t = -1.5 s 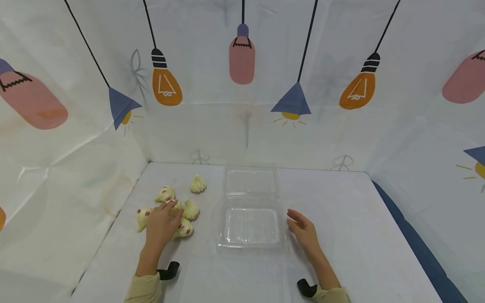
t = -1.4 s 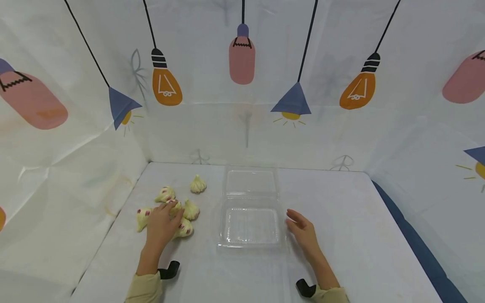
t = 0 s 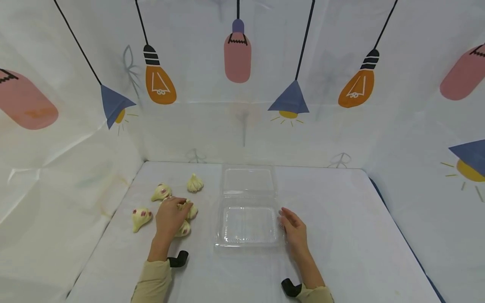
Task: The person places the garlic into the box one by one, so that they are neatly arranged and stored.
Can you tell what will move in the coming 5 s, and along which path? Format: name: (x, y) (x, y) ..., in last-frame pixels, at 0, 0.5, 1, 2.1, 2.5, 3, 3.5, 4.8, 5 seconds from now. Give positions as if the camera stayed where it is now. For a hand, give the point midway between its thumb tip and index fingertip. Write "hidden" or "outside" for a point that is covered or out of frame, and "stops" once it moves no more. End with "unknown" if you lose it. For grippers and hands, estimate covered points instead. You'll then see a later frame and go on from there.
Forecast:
pale garlic bulb: (192, 211) (196, 207) (203, 202) (242, 202) (251, 206) (260, 206) (265, 208) (269, 211) (269, 211)
left hand: (188, 205) (194, 204) (202, 199) (243, 197) (254, 201) (262, 202) (267, 204) (272, 205) (271, 206)

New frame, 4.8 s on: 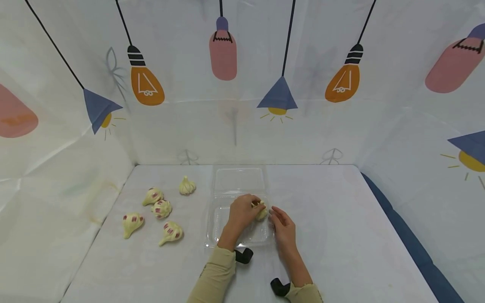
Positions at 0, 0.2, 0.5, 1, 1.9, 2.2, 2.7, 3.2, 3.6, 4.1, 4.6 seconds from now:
left hand: (263, 206) (263, 206) (263, 206) (262, 205) (239, 205) (224, 206) (188, 213) (160, 227) (153, 239) (159, 243) (161, 242)

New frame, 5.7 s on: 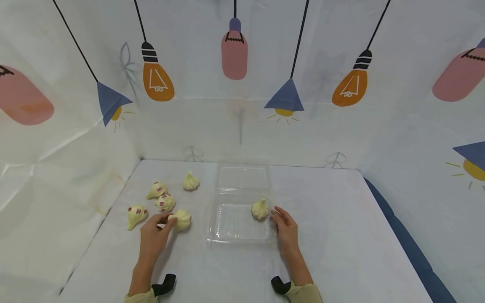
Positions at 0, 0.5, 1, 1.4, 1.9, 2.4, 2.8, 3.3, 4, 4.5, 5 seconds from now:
purple-spotted garlic bulb: (181, 220) (193, 217) (206, 215) (220, 213) (234, 214) (246, 219) (252, 220) (257, 221) (260, 226) stops
left hand: (172, 219) (188, 215) (204, 213) (218, 211) (233, 211) (247, 216) (254, 217) (259, 218) (264, 221) stops

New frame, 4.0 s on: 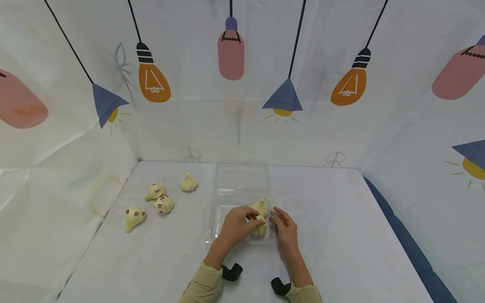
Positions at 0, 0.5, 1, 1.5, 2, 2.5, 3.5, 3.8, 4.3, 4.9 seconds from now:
left hand: (263, 222) (264, 223) (265, 224) (265, 226) (266, 226) (266, 226) (252, 219) (243, 214) (222, 201) (201, 189)

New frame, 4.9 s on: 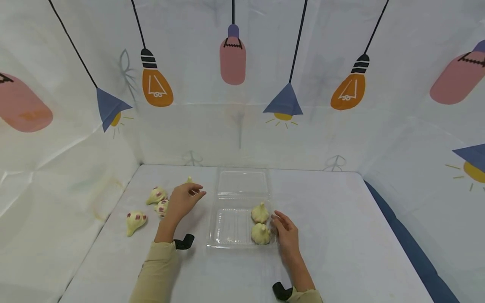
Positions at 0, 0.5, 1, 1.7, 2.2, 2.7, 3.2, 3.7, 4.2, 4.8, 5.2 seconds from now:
pale garlic bulb: (190, 183) (190, 183) (190, 183) (191, 187) (192, 188) (193, 187) (197, 184) (200, 183) (207, 189) (217, 196) (222, 200)
left hand: (203, 192) (190, 177) (187, 173) (189, 179) (190, 181) (191, 181) (195, 179) (199, 178) (208, 184) (218, 192) (223, 195)

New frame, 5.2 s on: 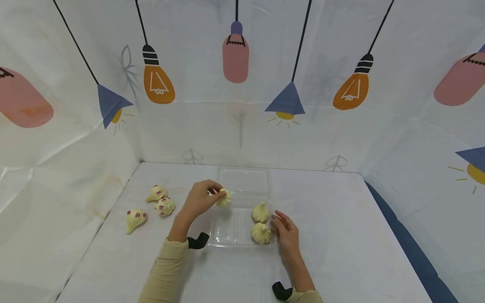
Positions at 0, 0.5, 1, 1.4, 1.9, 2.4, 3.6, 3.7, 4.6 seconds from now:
pale garlic bulb: (224, 199) (230, 201) (237, 204) (243, 207) (244, 211) stops
left hand: (224, 194) (231, 198) (239, 201) (244, 204) stops

